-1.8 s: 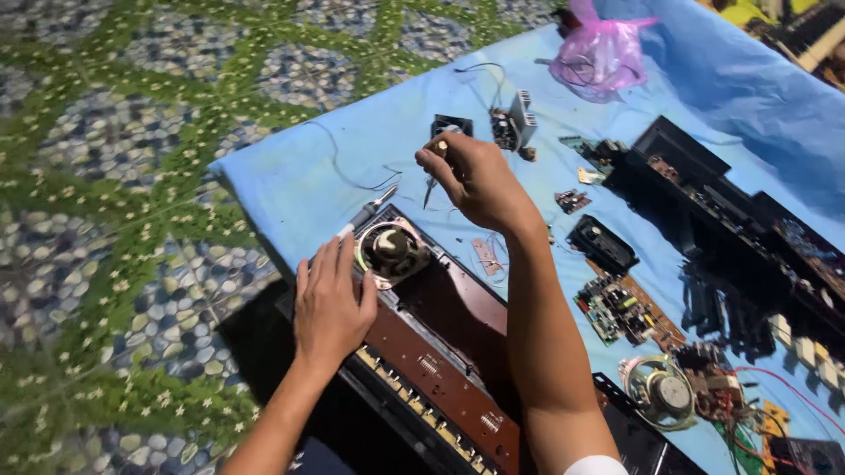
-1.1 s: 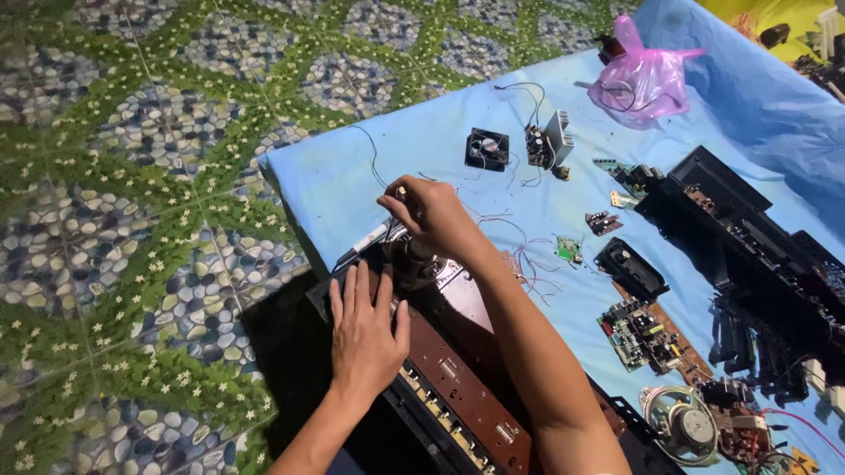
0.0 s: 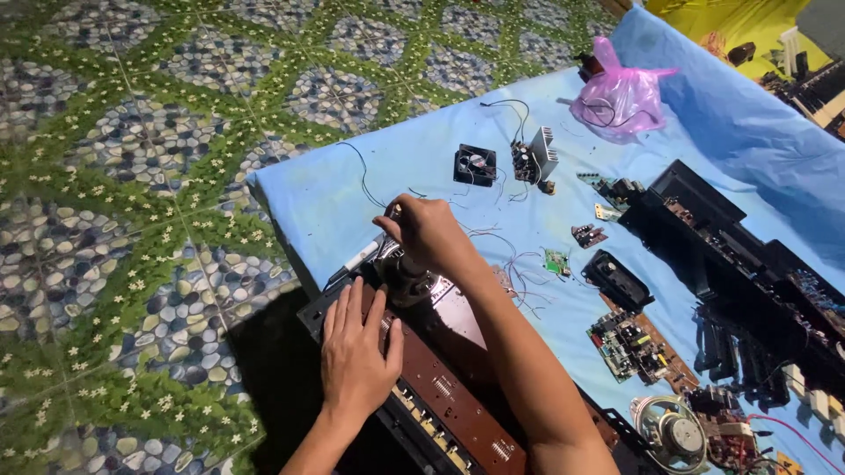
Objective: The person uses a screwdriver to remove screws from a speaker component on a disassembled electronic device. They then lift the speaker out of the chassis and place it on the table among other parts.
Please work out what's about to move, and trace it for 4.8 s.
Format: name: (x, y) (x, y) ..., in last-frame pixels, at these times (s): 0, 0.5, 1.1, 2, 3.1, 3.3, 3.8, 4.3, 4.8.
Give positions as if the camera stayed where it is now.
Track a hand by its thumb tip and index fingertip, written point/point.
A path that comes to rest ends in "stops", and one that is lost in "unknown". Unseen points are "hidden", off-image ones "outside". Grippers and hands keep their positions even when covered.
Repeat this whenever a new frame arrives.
small screwdriver: (393, 222) (395, 225) (381, 233) (384, 238) (389, 234) (385, 238) (385, 237) (388, 232) (391, 233)
right hand: (380, 222)/(393, 219) (386, 226)/(398, 210) (381, 235)/(386, 214) (380, 241)/(388, 220) (377, 221)/(405, 216) (380, 237)/(386, 218) (387, 248)/(385, 220) (374, 233)/(398, 215) (386, 236)/(398, 215)

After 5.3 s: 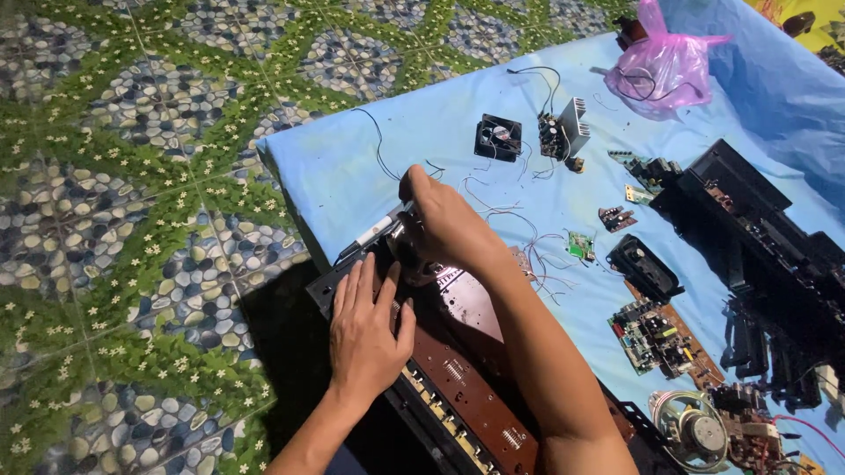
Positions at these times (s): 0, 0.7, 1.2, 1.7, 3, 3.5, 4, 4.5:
small screwdriver: (407, 212) (407, 212) (411, 209) (426, 191) (461, 210) (439, 234) hidden hidden
right hand: (405, 219)/(411, 193) (408, 221)/(407, 196) (406, 213)/(413, 191) (420, 203)/(421, 167) (455, 212)/(456, 192) (446, 252)/(431, 231) (436, 261)/(419, 241) (430, 255)/(413, 230)

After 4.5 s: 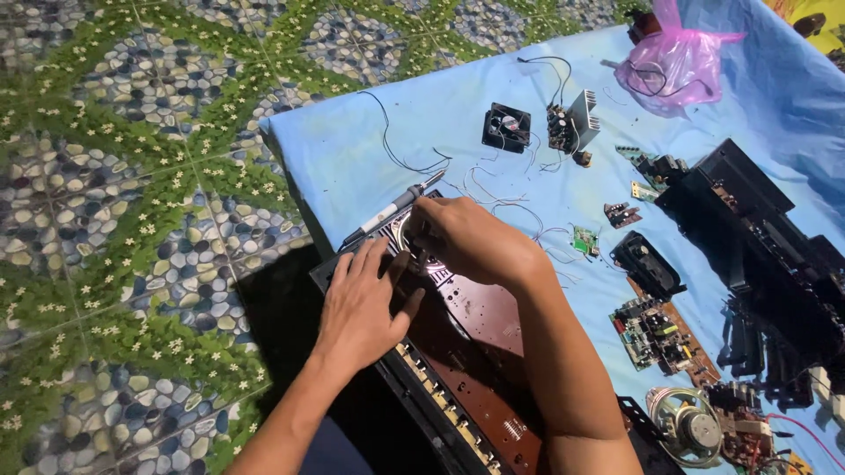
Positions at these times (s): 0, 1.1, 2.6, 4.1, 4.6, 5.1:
right hand: (435, 244)/(418, 218) (451, 251)/(454, 234) (430, 229)/(455, 265) (440, 256)/(437, 230) (446, 251)/(446, 229) (447, 252)/(445, 232)

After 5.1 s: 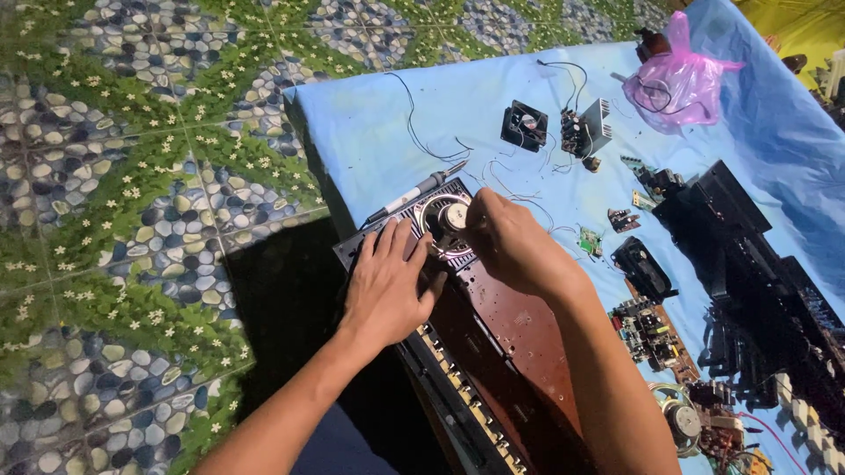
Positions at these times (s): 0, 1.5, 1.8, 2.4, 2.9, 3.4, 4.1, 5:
small screwdriver: (465, 232) (467, 228) (466, 226) (467, 232) (524, 205) (550, 203) hidden (549, 211)
left hand: (430, 287)/(426, 236) (427, 287)/(427, 235) (431, 288)/(427, 236) (432, 288)/(427, 236) (442, 277)/(427, 238) (441, 276)/(425, 238) (437, 278)/(426, 238) (444, 275)/(427, 236)
right hand: (474, 239)/(475, 219) (469, 236)/(472, 212) (470, 234)/(477, 212) (468, 242)/(471, 210) (524, 213)/(531, 183) (537, 190)/(531, 190) (461, 226)/(460, 223) (538, 219)/(535, 215)

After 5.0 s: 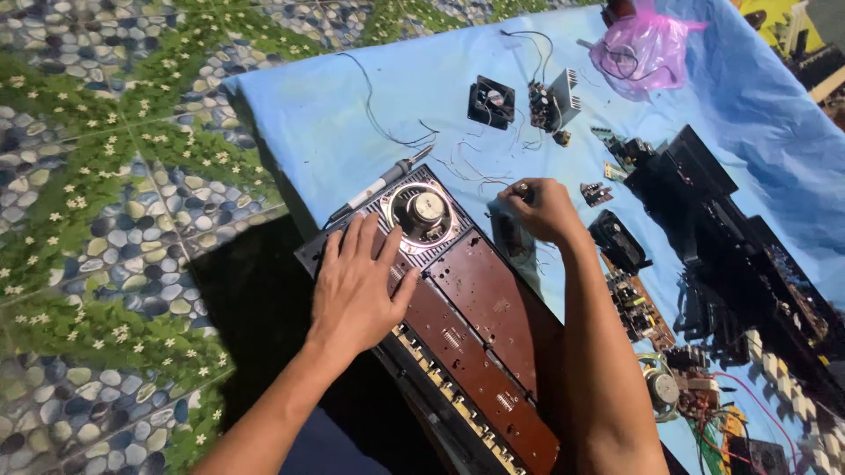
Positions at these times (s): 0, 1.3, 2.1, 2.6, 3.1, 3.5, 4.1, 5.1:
small screwdriver: (520, 193) hidden (539, 286) (536, 294) (544, 286) (550, 280) (559, 271) (561, 281)
round metal-framed speaker: (422, 215) (469, 206) (520, 230) (522, 233) (502, 262) (487, 275) stops
left hand: (415, 269)/(395, 229) (419, 271)/(381, 213) stops
right hand: (510, 201)/(507, 197) (476, 214)/(482, 185) (548, 209)/(531, 234) (551, 220)/(527, 237) (523, 262)/(517, 234) (506, 294)/(497, 248) (537, 283)/(530, 243) (541, 290)/(534, 261)

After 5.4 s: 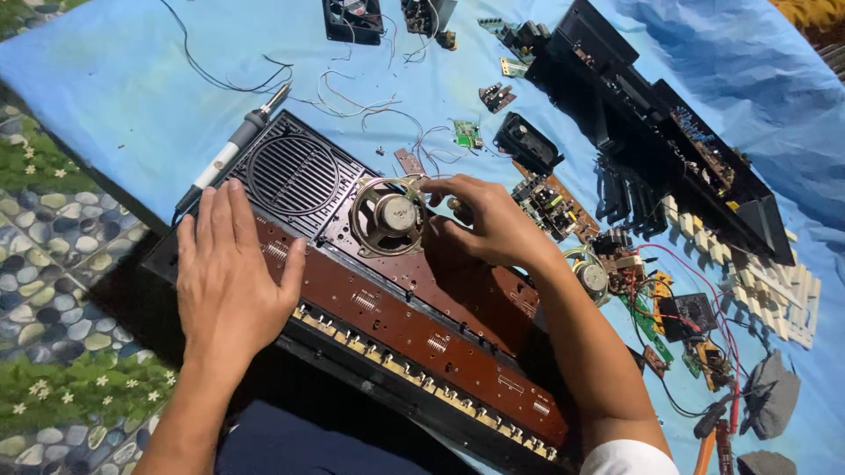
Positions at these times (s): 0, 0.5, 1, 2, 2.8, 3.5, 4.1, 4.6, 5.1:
small screwdriver: (457, 206) (439, 207) (443, 199) (462, 198) hidden hidden hidden hidden hidden
round metal-framed speaker: (389, 216) (388, 218) (391, 219) (399, 237) (368, 252) (368, 252) (368, 252) (388, 239) (399, 234)
right hand: (446, 223)/(422, 188) (424, 219)/(417, 179) (423, 220)/(414, 193) (438, 212)/(451, 213) (328, 188)/(306, 172) (328, 190)/(306, 165) (399, 217)/(387, 181) (407, 257)/(409, 217) (435, 256)/(427, 241)

